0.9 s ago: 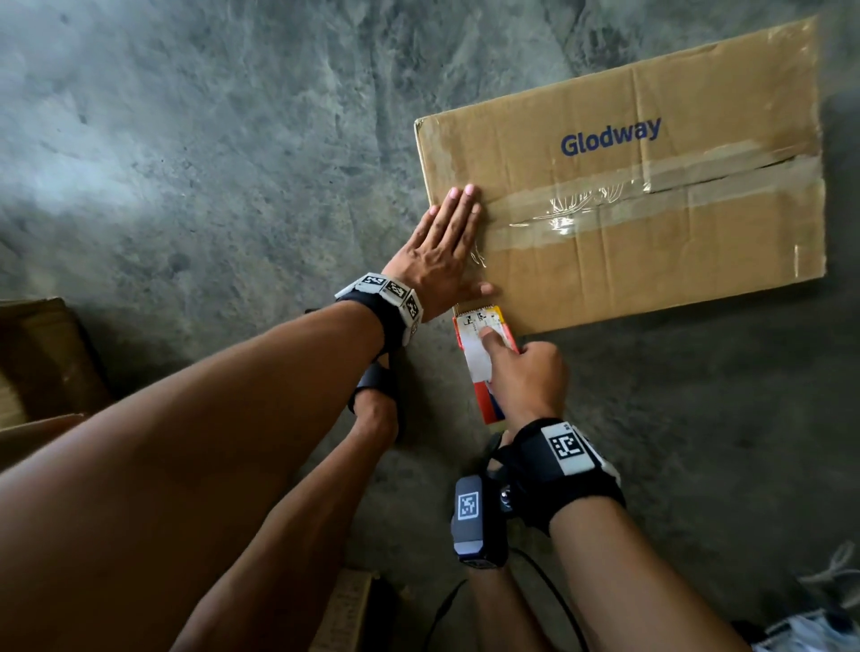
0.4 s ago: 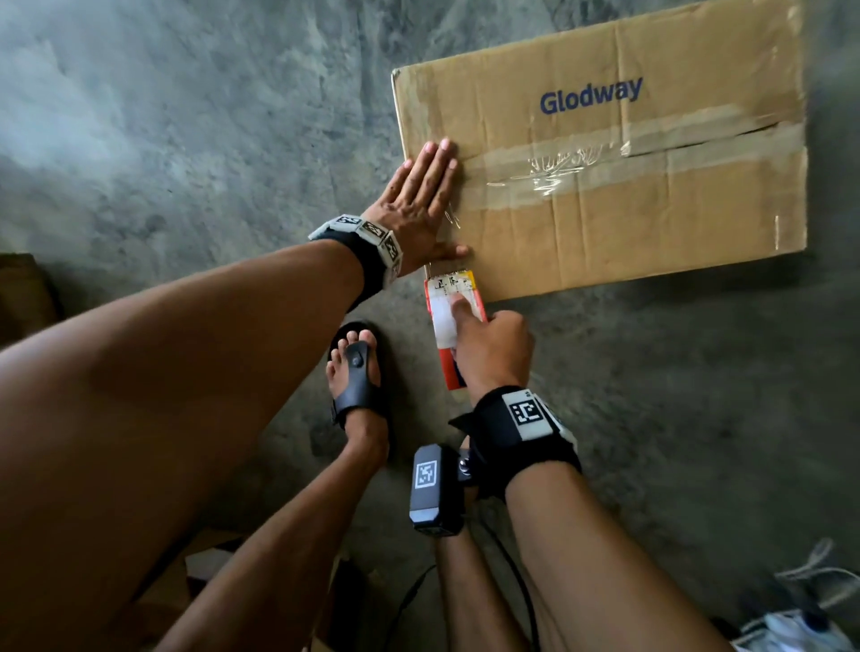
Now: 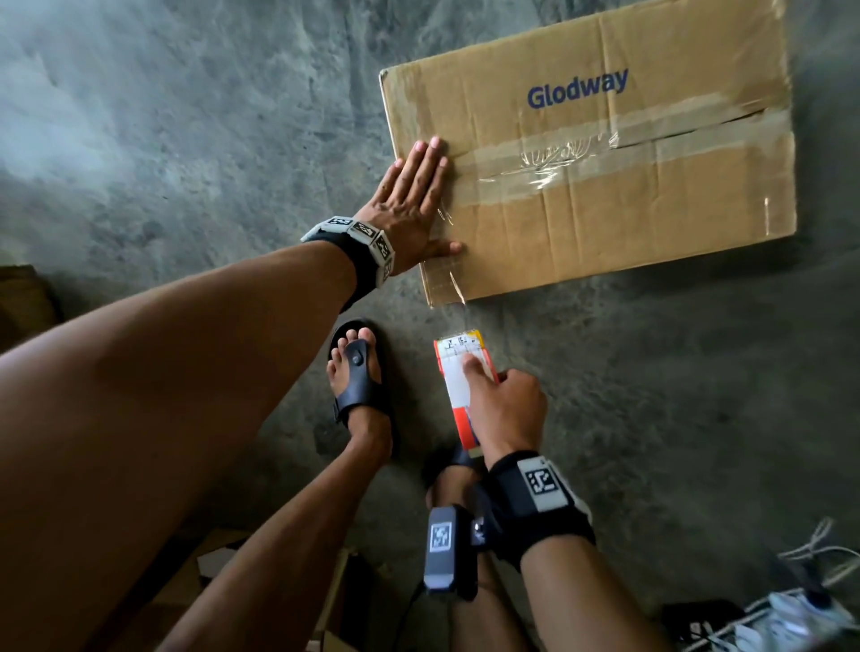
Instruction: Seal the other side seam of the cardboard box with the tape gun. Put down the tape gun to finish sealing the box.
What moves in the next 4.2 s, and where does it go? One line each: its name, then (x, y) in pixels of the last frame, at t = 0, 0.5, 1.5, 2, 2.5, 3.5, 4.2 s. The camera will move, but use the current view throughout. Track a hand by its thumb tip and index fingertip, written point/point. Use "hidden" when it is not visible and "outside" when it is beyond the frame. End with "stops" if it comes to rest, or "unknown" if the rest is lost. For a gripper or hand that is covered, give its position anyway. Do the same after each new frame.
red and yellow tape gun: (465, 387) (456, 352) (454, 373) (488, 367) (530, 351) (686, 379) (646, 295)
left hand: (464, 245)/(439, 159) (463, 244)/(438, 162) (463, 246)/(438, 160) (471, 264)/(457, 179) (448, 280)/(458, 217) (457, 417)/(448, 418) (567, 452)/(549, 433)
right hand: (468, 351)/(480, 389) (459, 313)/(470, 348) (464, 334)/(476, 363) (495, 333)/(497, 369) (541, 314)/(536, 355) (680, 396)/(693, 398) (654, 313)/(650, 310)

